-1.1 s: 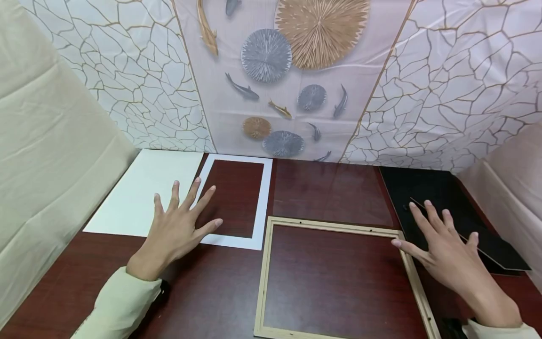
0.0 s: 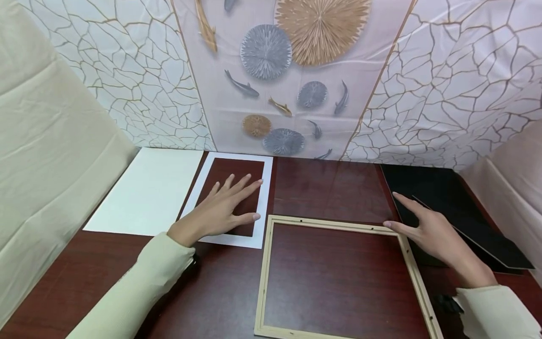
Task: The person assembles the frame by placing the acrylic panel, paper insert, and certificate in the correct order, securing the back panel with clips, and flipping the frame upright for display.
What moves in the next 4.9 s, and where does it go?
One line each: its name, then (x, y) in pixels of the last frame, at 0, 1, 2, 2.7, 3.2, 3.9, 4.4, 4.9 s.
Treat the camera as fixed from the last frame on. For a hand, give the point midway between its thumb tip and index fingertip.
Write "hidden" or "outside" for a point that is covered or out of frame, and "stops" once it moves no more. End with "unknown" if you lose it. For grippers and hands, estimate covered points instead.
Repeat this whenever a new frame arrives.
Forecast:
clear acrylic sheet: (331, 189) (331, 189) (330, 190) (331, 188) (334, 187) (335, 189) (336, 195) (336, 204)
left hand: (266, 197) (290, 195) (295, 200) (292, 197) (286, 193) (283, 192) (284, 192) (283, 200)
right hand: (393, 206) (386, 198) (389, 199) (391, 194) (397, 194) (400, 197) (405, 202) (405, 210)

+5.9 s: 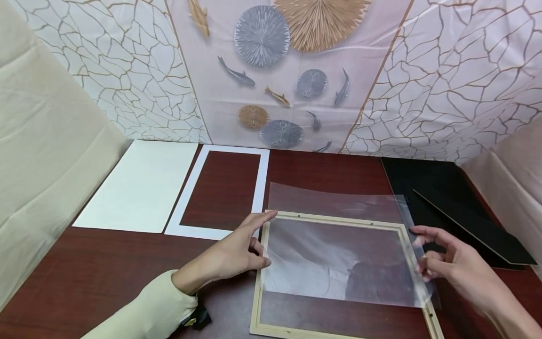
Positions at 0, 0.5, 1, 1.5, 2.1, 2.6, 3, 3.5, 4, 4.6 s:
clear acrylic sheet: (341, 243) (343, 262) (341, 272) stops
left hand: (279, 235) (279, 252) (280, 260) (279, 261) (280, 262) (279, 262) (277, 263) (278, 269) (284, 292) (268, 267)
right hand: (417, 241) (422, 260) (423, 270) (421, 272) (423, 273) (418, 271) (413, 271) (410, 276) (403, 290) (376, 313)

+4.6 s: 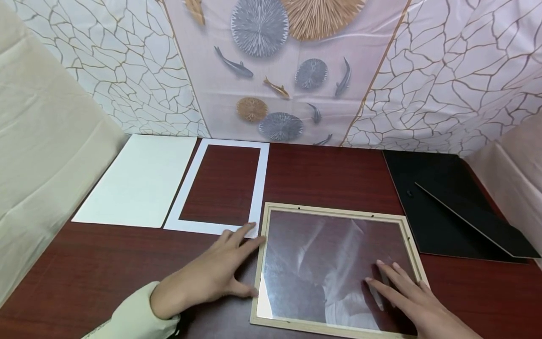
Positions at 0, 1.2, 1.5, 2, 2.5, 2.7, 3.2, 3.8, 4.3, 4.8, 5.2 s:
clear acrylic sheet: (340, 268) (335, 239) (335, 236) (335, 232) (335, 232) (335, 232) (335, 232) (335, 232) (335, 232) (333, 225) (329, 219)
light wooden picture frame: (340, 266) (336, 239) (336, 236) (336, 232) (336, 232) (336, 232) (336, 232) (336, 232) (336, 232) (333, 225) (329, 219)
white paper mat border: (223, 184) (223, 184) (223, 184) (224, 184) (225, 184) (226, 184) (225, 183) (225, 186) (218, 187) (224, 189) (254, 200)
left hand: (267, 262) (207, 214) (202, 205) (192, 199) (188, 194) (187, 194) (194, 193) (187, 192) (173, 188) (179, 181) (213, 180)
right hand: (377, 308) (375, 268) unknown

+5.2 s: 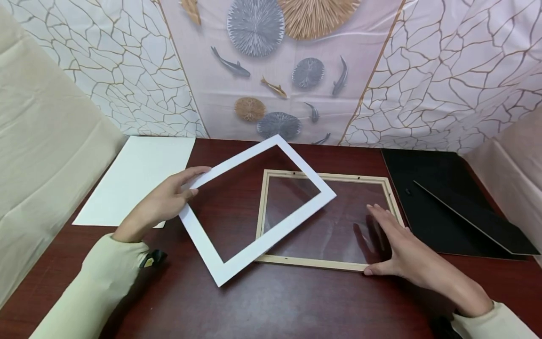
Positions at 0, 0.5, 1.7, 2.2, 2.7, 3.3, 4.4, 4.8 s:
white paper mat border: (252, 200) (287, 217) (326, 210) (326, 212) stops
left hand: (211, 180) (248, 179) (294, 168) (300, 174) (297, 176) (294, 177) (271, 176) (270, 178)
right hand: (367, 235) (373, 233) (388, 237) stops

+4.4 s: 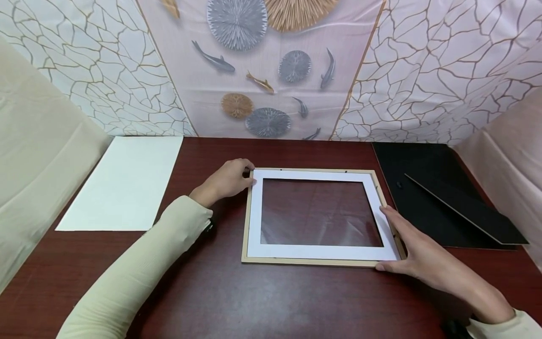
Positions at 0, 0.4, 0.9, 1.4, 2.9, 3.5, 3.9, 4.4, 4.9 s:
certificate with red border and white back: (124, 181) (124, 181) (124, 181) (124, 181) (124, 181) (125, 182) (125, 182) (137, 184) (140, 173)
left hand: (261, 174) (260, 176) (255, 182) (200, 189) (105, 209) (106, 209) (106, 210) (116, 218) (112, 202)

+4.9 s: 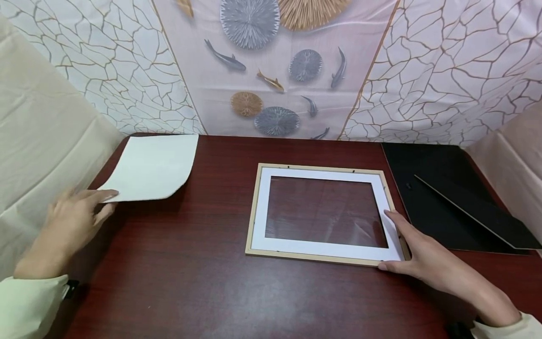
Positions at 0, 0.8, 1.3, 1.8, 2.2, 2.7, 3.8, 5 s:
certificate with red border and white back: (152, 169) (154, 157) (151, 146) (183, 148) (212, 152) (288, 161) (317, 224) (325, 211)
left hand: (124, 198) (135, 187) (133, 184) (159, 182) (188, 182) (239, 204) (273, 218) (272, 191)

